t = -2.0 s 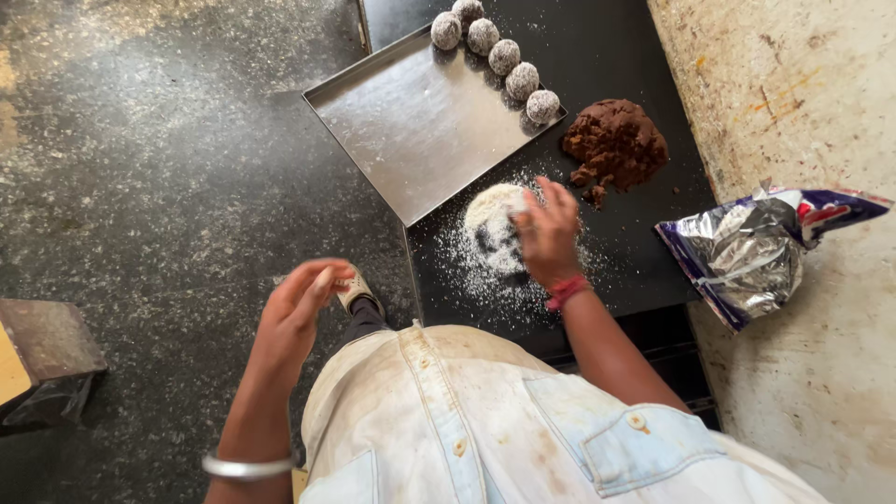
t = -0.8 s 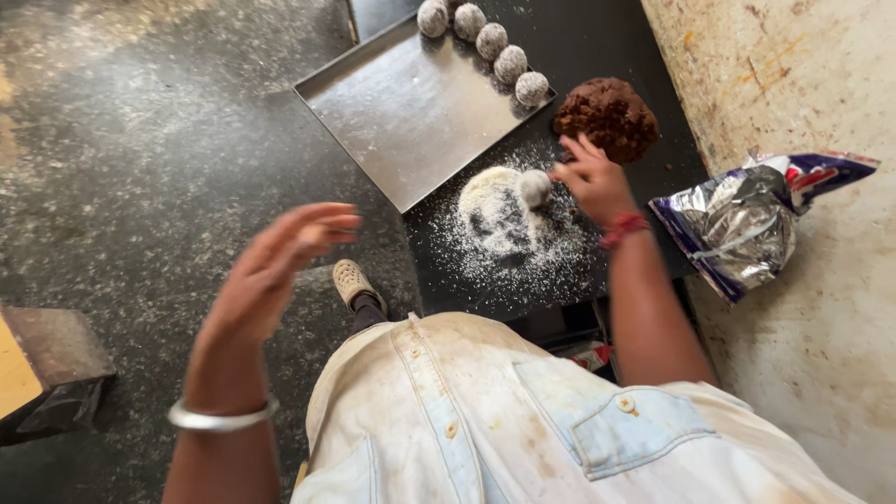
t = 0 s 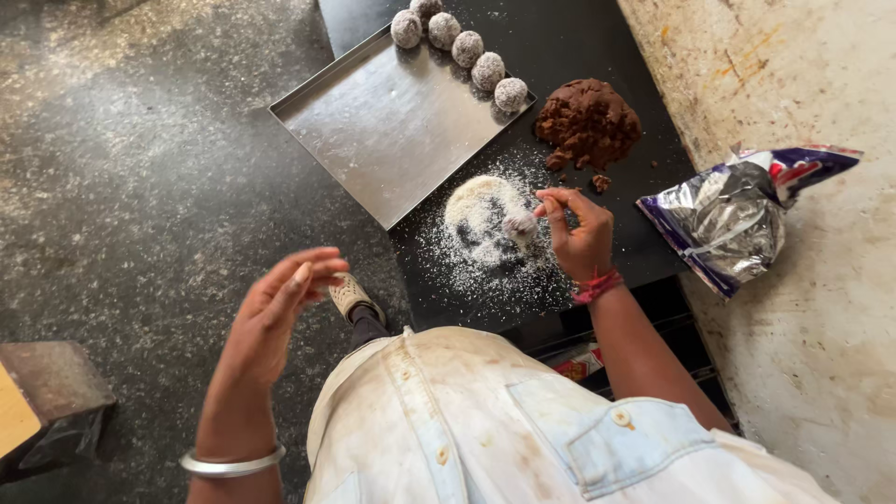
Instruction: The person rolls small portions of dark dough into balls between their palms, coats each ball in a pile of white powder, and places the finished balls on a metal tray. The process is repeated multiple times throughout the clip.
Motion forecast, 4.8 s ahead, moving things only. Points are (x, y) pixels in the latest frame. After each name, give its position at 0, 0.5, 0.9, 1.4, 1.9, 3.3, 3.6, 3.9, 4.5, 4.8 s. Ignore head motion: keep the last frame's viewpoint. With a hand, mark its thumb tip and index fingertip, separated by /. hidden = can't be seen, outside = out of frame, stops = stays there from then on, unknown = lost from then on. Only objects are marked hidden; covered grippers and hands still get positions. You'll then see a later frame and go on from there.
powder-coated dough ball: (521, 225) (512, 215) (500, 233) (401, 39) (420, 48) stops
left hand: (306, 272)/(335, 259) (297, 287)/(328, 283) (294, 282)/(323, 286) (240, 212)/(265, 216) (310, 208)/(332, 216) (308, 266)/(335, 271) (318, 279)/(344, 281) (320, 277)/(345, 281) (304, 278)/(330, 279) (332, 279)/(352, 273)
right hand: (534, 203)/(530, 195) (505, 240)/(507, 200) (499, 247)/(485, 218) (402, 59)/(398, 16) (525, 201)/(511, 183) (565, 165)/(551, 156) (576, 161)/(567, 152) (567, 182)/(557, 178) (571, 207)/(562, 195) (561, 193)/(549, 183)

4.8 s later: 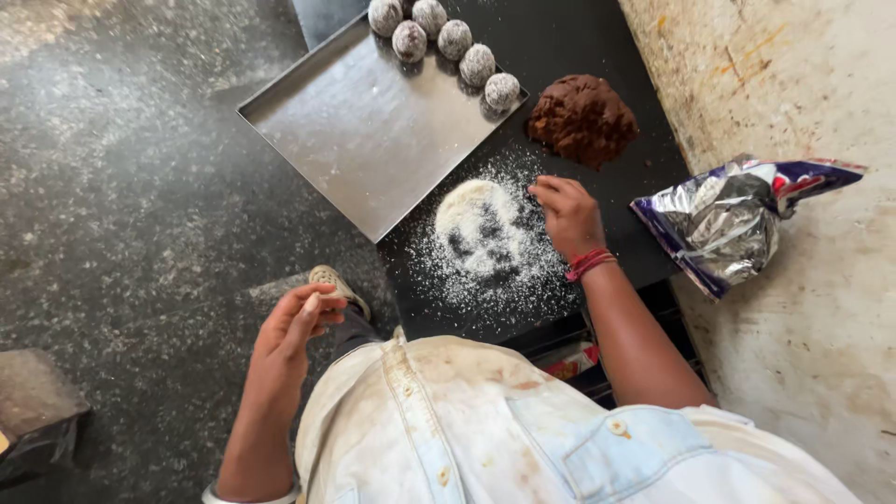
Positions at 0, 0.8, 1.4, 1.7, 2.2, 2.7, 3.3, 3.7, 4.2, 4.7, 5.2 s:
left hand: (314, 302)/(335, 292) (238, 312)/(255, 296) (211, 332)/(245, 322) (223, 350)/(258, 340) (232, 327)/(264, 325) (266, 292)/(293, 287) (246, 316)/(274, 312) (217, 310)/(247, 303) (242, 289)/(269, 290) (219, 336)/(243, 338) (257, 307)/(277, 309)
right hand: (549, 197)/(537, 186) (592, 197)/(585, 185) (598, 174)/(601, 157) (585, 167)/(587, 155) (572, 175)/(570, 164) (568, 171)/(561, 159) (608, 201)/(598, 185) (643, 155)/(638, 149) (587, 207)/(575, 194) (625, 105)/(619, 90) (595, 127)/(607, 83)

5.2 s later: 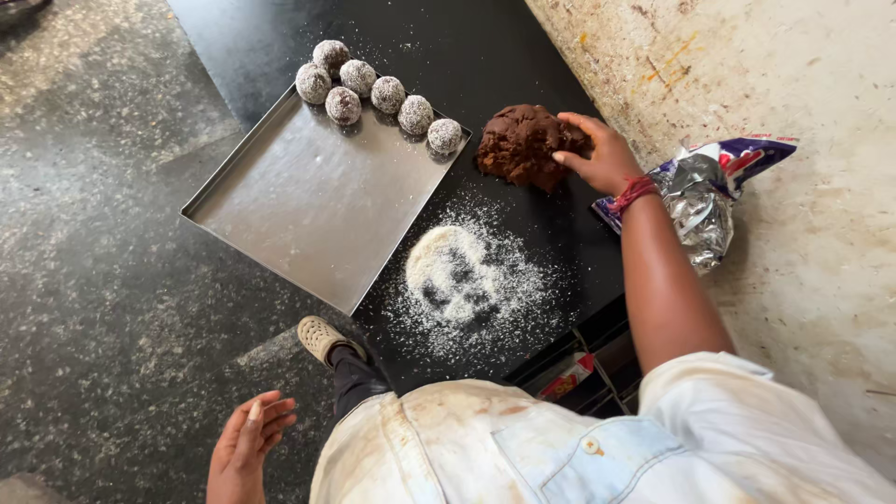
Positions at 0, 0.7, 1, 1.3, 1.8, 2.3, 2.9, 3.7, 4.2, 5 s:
left hand: (254, 399)/(275, 394) (299, 396)/(317, 383) (272, 436)/(286, 421) (274, 443)/(292, 431) (267, 432)/(284, 419) (345, 394)/(314, 354) (208, 440)/(228, 414) (300, 437)/(252, 401) (343, 405)/(314, 352) (311, 464)/(268, 432)
right hand: (557, 157)/(561, 113) (567, 142)/(568, 128) (593, 116)/(591, 113) (583, 129)/(580, 121) (586, 121)/(589, 118) (427, 292)/(421, 289) (366, 360)/(350, 343) (559, 175)/(577, 135) (578, 164)/(582, 145) (552, 196)/(583, 162)

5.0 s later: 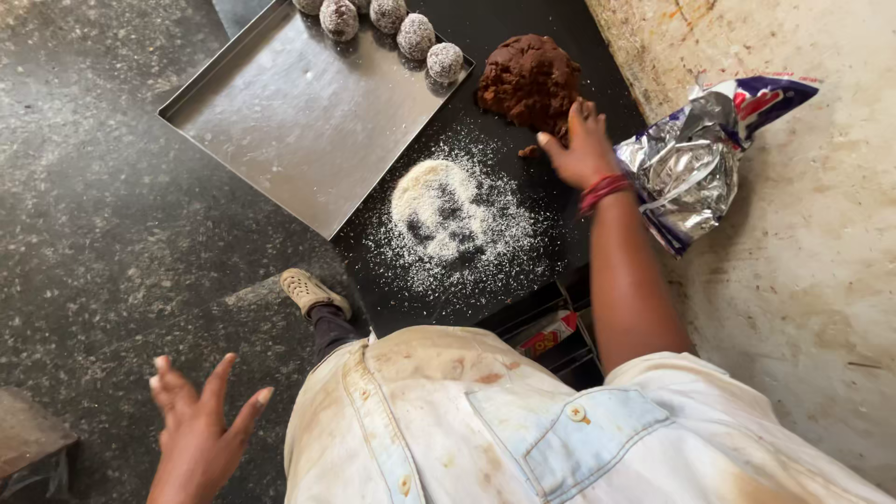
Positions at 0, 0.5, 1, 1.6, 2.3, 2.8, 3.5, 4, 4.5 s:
small portion of dark dough: hidden hidden (573, 107) (561, 133) (558, 117) (588, 79) (596, 86) (579, 117) (565, 98)
left hand: (268, 396)/(227, 363) (268, 356)/(227, 323) (279, 362)/(236, 331) (289, 370)/(256, 327) (281, 375)/(249, 337) (286, 381)/(257, 342) (273, 377)/(238, 341) (299, 376)/(267, 340) (303, 377)/(272, 338)
right hand: (541, 140)/(577, 106) (541, 98)/(553, 93) (549, 110)/(575, 80) (564, 129)/(563, 109) (571, 113)/(559, 90) (581, 77)/(584, 55) (594, 87)/(598, 60) (630, 100)/(591, 85) (577, 83)/(573, 72)

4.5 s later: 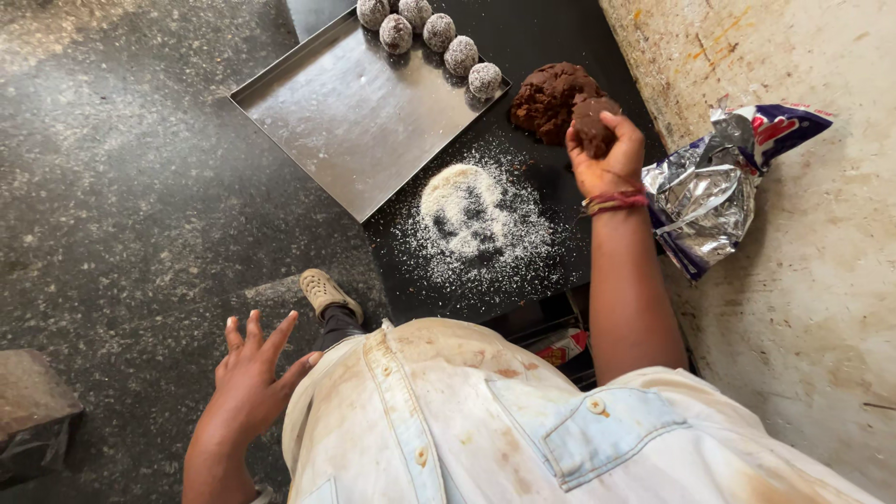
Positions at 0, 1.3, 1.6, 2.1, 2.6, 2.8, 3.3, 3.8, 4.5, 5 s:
small portion of dark dough: (595, 125) (621, 114) (576, 164) (558, 160) (538, 156) (582, 150) (534, 151) (533, 141) (516, 167) (603, 156)
left hand: (321, 359)/(294, 319) (321, 353)/(299, 316) (338, 333)/(321, 289) (427, 201)/(409, 200) (356, 234)/(357, 193) (290, 252)/(324, 217) (285, 276)/(326, 253) (300, 279)/(335, 262) (306, 279)/(333, 266) (317, 273)/(342, 265)
right hand: (608, 112)/(604, 102) (618, 113)/(642, 98) (627, 135)/(594, 138) (425, 193)/(374, 197) (555, 146)/(544, 138) (573, 153)/(564, 141) (542, 147)/(530, 135) (529, 146)/(520, 129) (521, 169)/(510, 155) (617, 152)/(611, 136)

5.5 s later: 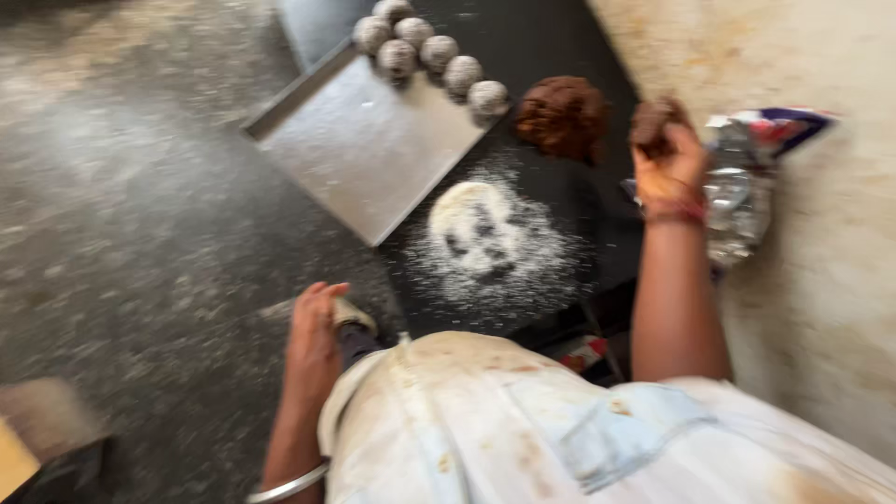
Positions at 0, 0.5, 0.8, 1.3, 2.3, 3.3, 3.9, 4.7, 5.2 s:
small portion of dark dough: (655, 126) (438, 239) (461, 239) (547, 212) (471, 192) (293, 322) (333, 375) (310, 335) (301, 334)
left hand: (317, 303)/(343, 293) (434, 273)/(430, 219) (450, 255)/(449, 228) (554, 136)/(559, 113) (261, 327)/(236, 295) (293, 413)/(229, 347) (298, 325)/(346, 299) (241, 324)/(277, 244) (185, 336)/(250, 209)
right hand: (651, 126)/(638, 116) (462, 187)/(427, 209) (484, 195)/(457, 213) (579, 182)/(547, 190) (462, 175)/(460, 165) (329, 311)/(299, 310) (288, 410)/(281, 342) (285, 341)/(252, 237) (315, 388)/(276, 249)

